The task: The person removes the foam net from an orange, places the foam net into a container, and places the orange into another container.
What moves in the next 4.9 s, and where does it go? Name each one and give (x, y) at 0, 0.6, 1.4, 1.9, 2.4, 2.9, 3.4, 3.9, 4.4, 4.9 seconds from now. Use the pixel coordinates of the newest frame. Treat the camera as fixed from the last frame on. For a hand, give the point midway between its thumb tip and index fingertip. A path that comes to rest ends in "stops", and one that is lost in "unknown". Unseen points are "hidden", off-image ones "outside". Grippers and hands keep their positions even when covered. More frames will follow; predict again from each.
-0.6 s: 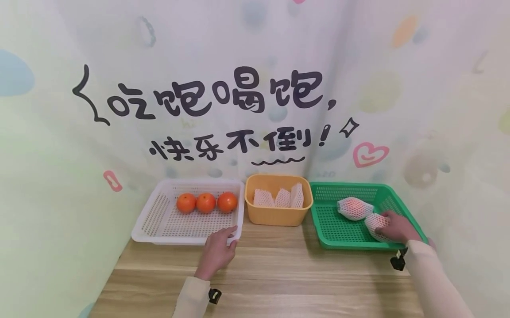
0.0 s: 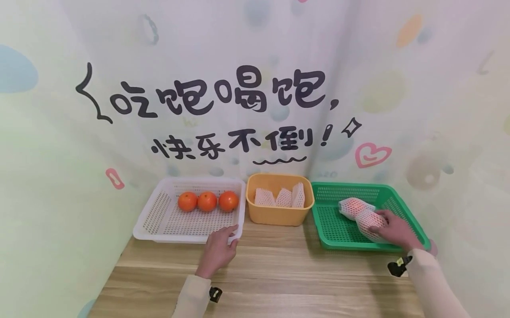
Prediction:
orange: (371, 224) (350, 218) (316, 217) (297, 226) (281, 238) (277, 248) (276, 251) (277, 253) stops
white foam net: (371, 224) (351, 220) (317, 218) (298, 228) (282, 239) (277, 249) (277, 252) stops
left hand: (238, 233) (238, 233) (240, 232) (264, 233) (271, 235) (272, 243) (272, 247) stops
right hand: (369, 220) (352, 214) (320, 213) (301, 223) (286, 235) (279, 245) (277, 249) stops

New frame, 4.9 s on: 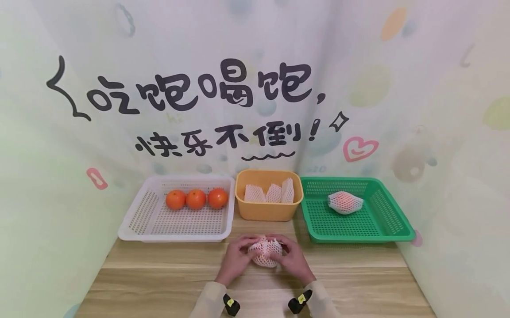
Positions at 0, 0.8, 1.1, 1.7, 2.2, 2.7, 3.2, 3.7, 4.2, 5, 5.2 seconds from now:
white foam net: (265, 252) (263, 256) (264, 253) (262, 249) (262, 250) (264, 245) (270, 230) (280, 198) (281, 180) (276, 186) (265, 188)
left hand: (260, 244) (260, 247) (258, 245) (256, 242) (254, 245) (258, 240) (263, 251) (264, 254) stops
right hand: (266, 246) (262, 247) (262, 247) (263, 241) (262, 243) (267, 234) (274, 221) (283, 191) (285, 174) (279, 181) (278, 182)

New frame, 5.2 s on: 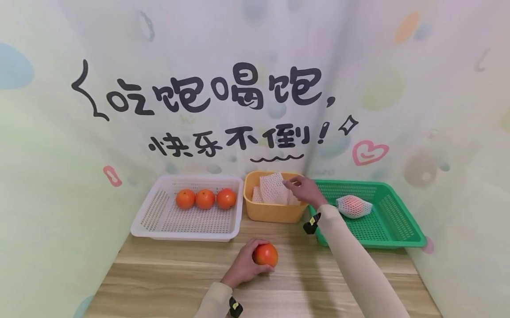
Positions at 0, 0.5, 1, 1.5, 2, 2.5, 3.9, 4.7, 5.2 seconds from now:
orange: (265, 255) (263, 256) (255, 246) (235, 226) (222, 212) (219, 210) (223, 219) stops
left hand: (271, 255) (270, 254) (260, 243) (239, 223) (225, 209) (224, 205) (228, 207) (225, 207) (233, 225)
right hand: (286, 183) (284, 191) (273, 204) (259, 220) (232, 239) (228, 236) (227, 236) (232, 235) (257, 225)

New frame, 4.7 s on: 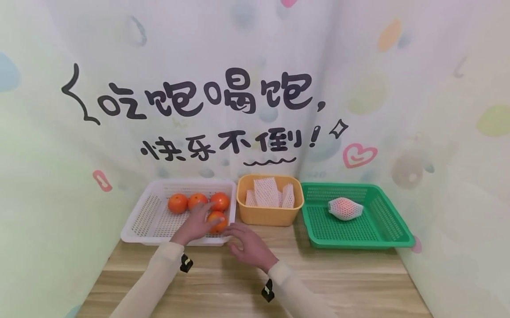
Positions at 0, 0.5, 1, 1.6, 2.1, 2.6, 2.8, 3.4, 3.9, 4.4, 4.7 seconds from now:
orange: (343, 208) (343, 208) (343, 208) (342, 208) (341, 207) (341, 207) (343, 209) (341, 201) (336, 198) (322, 203) (313, 210)
white foam net: (345, 208) (345, 208) (345, 208) (345, 208) (338, 207) (338, 207) (339, 208) (338, 200) (333, 196) (321, 203) (310, 211)
left hand: (218, 210) (226, 228) (227, 237) stops
right hand: (226, 239) (250, 228) (283, 214) (316, 194) (331, 198) (338, 205) (340, 206) (340, 198) (334, 196) (323, 200) (313, 208)

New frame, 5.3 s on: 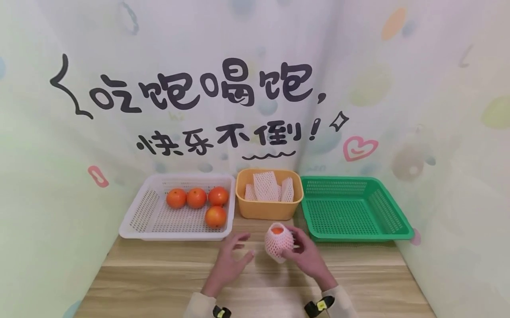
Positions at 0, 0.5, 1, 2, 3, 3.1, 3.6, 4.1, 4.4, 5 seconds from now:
orange: (279, 241) (267, 259) (266, 265) (266, 271) (267, 267) (268, 268) (266, 267) stops
white foam net: (279, 243) (267, 261) (266, 266) (267, 267) (267, 264) (268, 264) (265, 264) (264, 264) (264, 260) (267, 251)
left hand: (252, 241) (263, 253) (263, 258) (262, 255) (261, 261) (261, 258) (264, 258) (260, 259) (263, 253) (264, 262)
right hand: (281, 239) (269, 257) (264, 259) (268, 257) (268, 260) (269, 257) (266, 258) (269, 258) (268, 253) (269, 243)

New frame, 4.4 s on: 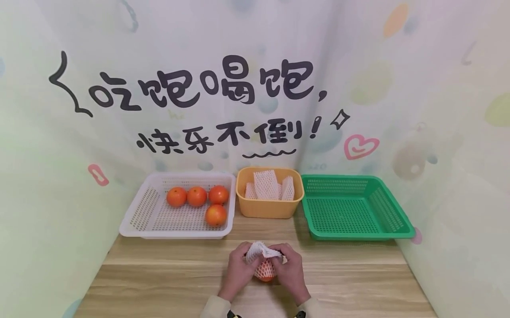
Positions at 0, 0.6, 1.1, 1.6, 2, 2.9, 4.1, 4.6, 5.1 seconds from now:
orange: (265, 269) (263, 266) (263, 265) (262, 266) (263, 265) (263, 265) (238, 248) (211, 224) (196, 206)
white foam net: (265, 259) (267, 249) (268, 223) (265, 192) (263, 179) (249, 185) stops
left hand: (263, 252) (264, 261) (267, 265) (267, 265) (267, 265) (266, 265) (240, 244) (214, 222) (200, 202)
right hand: (268, 252) (270, 242) (271, 215) (270, 189) (266, 177) (257, 182) (249, 208) (228, 231) (219, 232)

